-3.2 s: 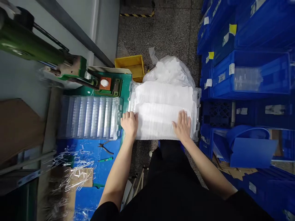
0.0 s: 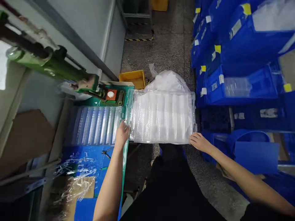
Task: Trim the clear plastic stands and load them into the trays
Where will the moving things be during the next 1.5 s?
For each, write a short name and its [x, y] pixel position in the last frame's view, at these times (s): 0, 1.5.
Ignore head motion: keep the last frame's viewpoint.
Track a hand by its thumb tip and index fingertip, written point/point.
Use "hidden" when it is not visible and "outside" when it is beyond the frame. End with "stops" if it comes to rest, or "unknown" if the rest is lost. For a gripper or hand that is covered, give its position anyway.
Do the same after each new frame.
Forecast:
clear ribbed plastic tray: [161, 117] [163, 124]
left hand: [129, 126]/[125, 120] [136, 103]/[136, 100]
right hand: [188, 145]/[186, 140] [163, 90]/[163, 88]

